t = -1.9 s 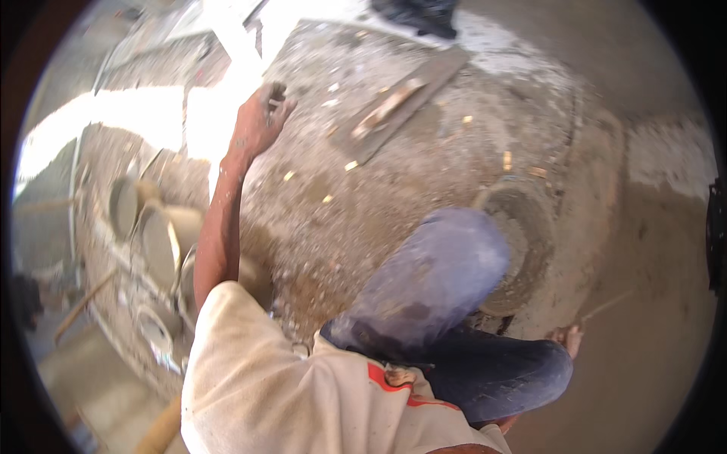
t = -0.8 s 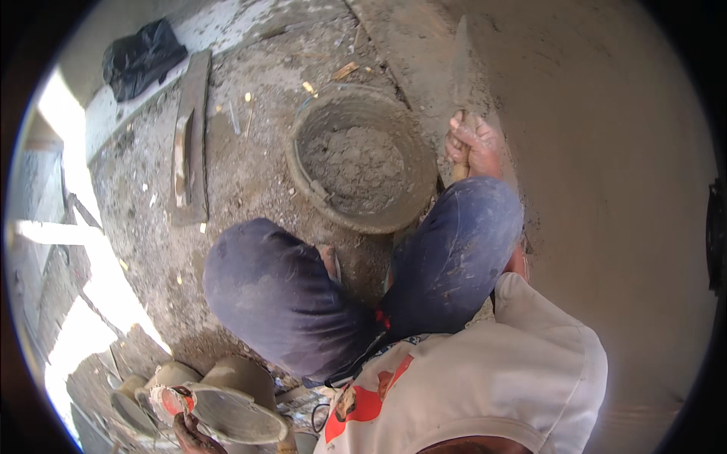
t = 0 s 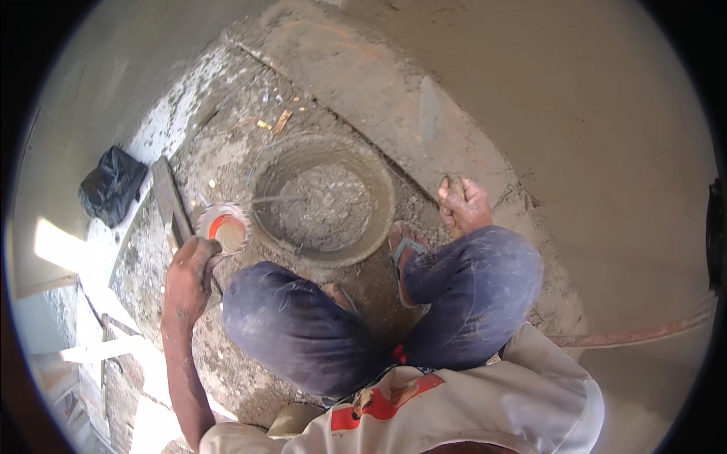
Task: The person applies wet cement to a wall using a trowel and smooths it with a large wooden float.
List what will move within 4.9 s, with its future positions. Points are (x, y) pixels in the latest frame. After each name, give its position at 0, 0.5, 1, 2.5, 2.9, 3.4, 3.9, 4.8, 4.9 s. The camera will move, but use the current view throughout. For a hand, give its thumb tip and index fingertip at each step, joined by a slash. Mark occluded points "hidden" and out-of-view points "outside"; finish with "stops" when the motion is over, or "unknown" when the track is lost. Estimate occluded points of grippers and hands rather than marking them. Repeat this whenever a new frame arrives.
steel trowel with wooden handle: (434, 134) (336, 137) (349, 153) (317, 167) (312, 179) (311, 185) (336, 154) (307, 179) (313, 167)
bucket of wet cement: (323, 200) (323, 200) (323, 200) (309, 169) (304, 172) (313, 168) (313, 170) (304, 172) (304, 172)
clear plastic cup with red band: (225, 229) outside hidden hidden hidden hidden hidden hidden hidden
left hand: (214, 257)/(215, 250) outside (220, 351)/(211, 337) (241, 146)/(244, 158) (233, 154)/(239, 162) (243, 151)/(250, 158) (242, 154)/(248, 160) (233, 159)/(243, 166) (230, 162)/(240, 168)
right hand: (440, 190)/(443, 192) (366, 163)/(374, 170) (380, 179)/(390, 161) (338, 171)/(341, 161) (354, 175)/(353, 168) (341, 201)/(336, 195) (372, 145)/(371, 142) (319, 177)/(320, 194) (333, 169)/(335, 190)

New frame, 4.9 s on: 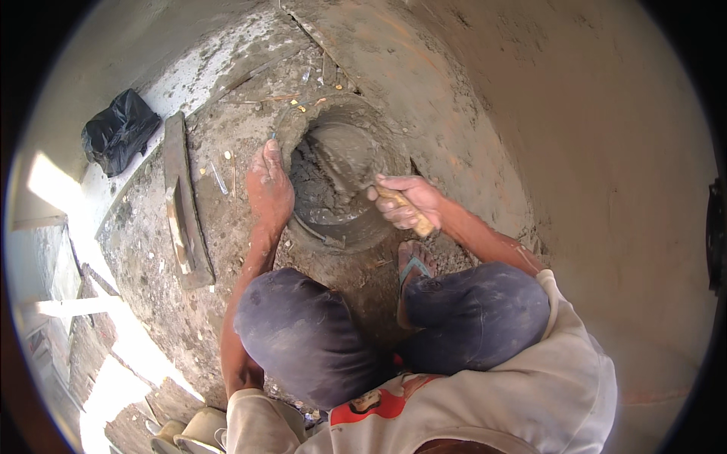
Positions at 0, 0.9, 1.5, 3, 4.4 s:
steel trowel with wooden handle: (358, 173) (366, 148) (362, 154) (339, 206) (374, 148)
left hand: (271, 143)/(276, 151) (282, 140)/(287, 151) (285, 137)/(291, 146) (271, 151)/(276, 151) (279, 155)/(282, 160)
right hand: (379, 181)/(375, 203) (397, 168)/(398, 157) (388, 177)/(390, 169) (344, 200)/(349, 207) (412, 162)/(408, 150)

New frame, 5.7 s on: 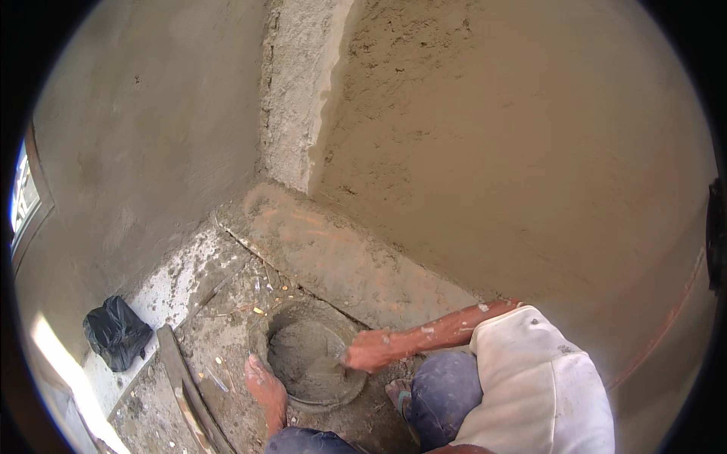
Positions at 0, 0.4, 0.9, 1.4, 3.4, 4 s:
steel trowel with wooden handle: (327, 363) (328, 357) (328, 338) (341, 319) (349, 346) (351, 349)
bucket of wet cement: (312, 356) (309, 348) (313, 354) (316, 350) (323, 339) (324, 339)
left hand: (251, 355)/(258, 359) (252, 350)/(260, 356) (254, 351)/(257, 351) (264, 345)/(269, 348) (274, 336)/(278, 344) (269, 340)/(270, 345)
right hand: (362, 363)/(360, 357) (363, 356)/(361, 352) (364, 341)/(361, 338) (378, 329)/(373, 325) (374, 336)/(373, 333) (378, 347)/(382, 342)

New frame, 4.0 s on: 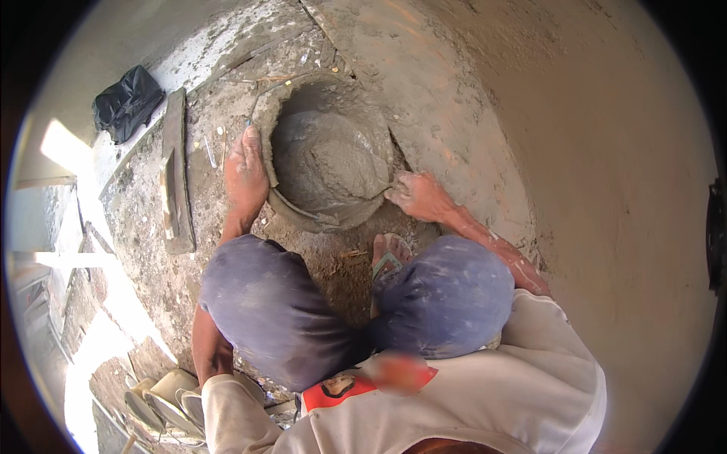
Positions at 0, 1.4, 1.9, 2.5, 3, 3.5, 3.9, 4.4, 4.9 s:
steel trowel with wooden handle: (359, 177) (355, 168) (319, 82) (371, 117) (331, 167) (369, 12) (433, 26) (346, 171) (287, 117)
bucket of wet cement: (327, 151) (318, 152) (280, 164) (308, 145) (301, 151) (288, 160) (307, 146) (311, 152) (297, 155)
left hand: (252, 130)/(260, 136) (245, 130)/(255, 138) (198, 158)/(206, 154) (239, 130)/(250, 139) (228, 136)/(240, 138) (206, 153)/(219, 150) (229, 135)/(241, 145) (249, 129)/(257, 136) (214, 145)/(229, 149)
right hand: (390, 193)/(399, 189) (386, 180)/(390, 171) (359, 90)/(360, 100) (420, 135)/(425, 123) (360, 182)/(374, 176) (403, 20)/(396, 34) (465, 58)/(471, 66) (377, 180)/(381, 172) (347, 133)/(358, 133)

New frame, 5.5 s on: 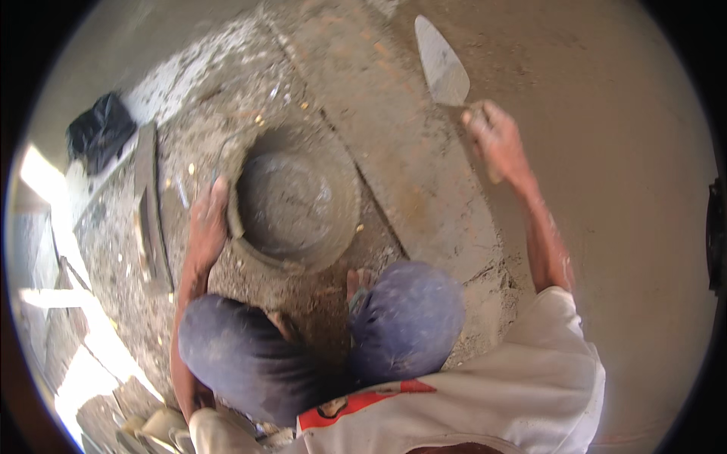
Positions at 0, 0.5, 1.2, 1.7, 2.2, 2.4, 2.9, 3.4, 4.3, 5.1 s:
steel trowel with wooden handle: (448, 75) (322, 214) (408, 111) (373, 179) (320, 235) (309, 224) (521, 61) (352, 176) (281, 175) (338, 181)
bucket of wet cement: (293, 196) (293, 205) (291, 197) (309, 202) (297, 205) (301, 202) (296, 199) (303, 211) (275, 207) (299, 210)
left hand: (220, 181)/(229, 184) (238, 186)/(243, 187) (210, 191)/(217, 184) (255, 184)/(256, 197) (244, 191)/(250, 194) (232, 188)/(235, 190) (222, 193)/(231, 191) (260, 193)/(260, 205) (197, 199)/(213, 189) (260, 198)/(259, 195)
right hand: (468, 115)/(472, 122) (357, 228)/(361, 217) (436, 131)/(417, 133) (413, 206)/(415, 195) (354, 245)/(360, 233) (344, 240)/(348, 224) (517, 83)/(514, 91) (388, 200)/(389, 189) (361, 201)/(355, 196) (368, 204)/(368, 196)

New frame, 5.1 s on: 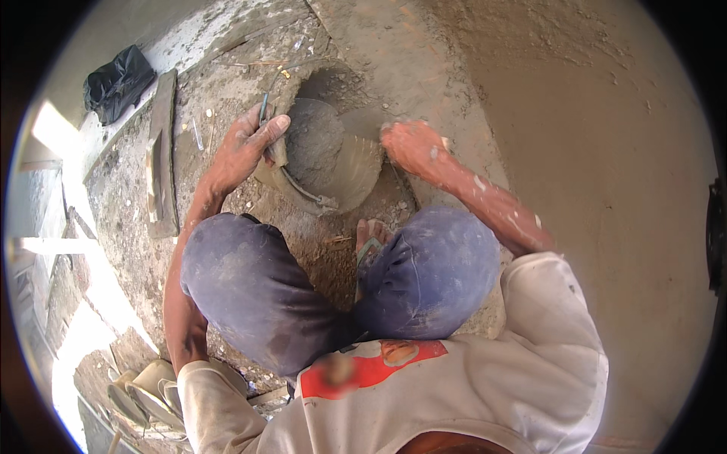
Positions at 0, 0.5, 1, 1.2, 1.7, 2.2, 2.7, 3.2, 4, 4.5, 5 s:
steel trowel with wooden handle: (366, 125) (326, 174) (320, 19) (607, 39) (369, 119) (322, 178) (267, 97) (526, 89) (305, 190) (214, 124) (604, 99)
bucket of wet cement: (325, 138) (317, 139) (284, 141) (309, 137) (319, 138) (312, 141) (261, 151) (280, 163) (289, 153) (249, 154) (249, 147)
left hand: (287, 120)/(285, 122) (262, 121)/(267, 123) (212, 136)/(219, 123) (234, 134)/(242, 126) (276, 124)/(277, 129) (268, 122)/(269, 126) (196, 155)/(205, 144) (215, 161)/(222, 156) (252, 153)/(253, 142) (182, 155)/(200, 145) (185, 146)/(198, 139)
right hand: (394, 150)/(395, 143) (355, 190)/(365, 180) (399, 55)/(389, 73) (598, 56)/(592, 63) (399, 153)/(404, 142) (352, 196)/(359, 183) (327, 125)/(339, 125) (536, 124)/(528, 136) (328, 207)/(335, 193) (269, 150)/(284, 132) (596, 133)/(582, 143)

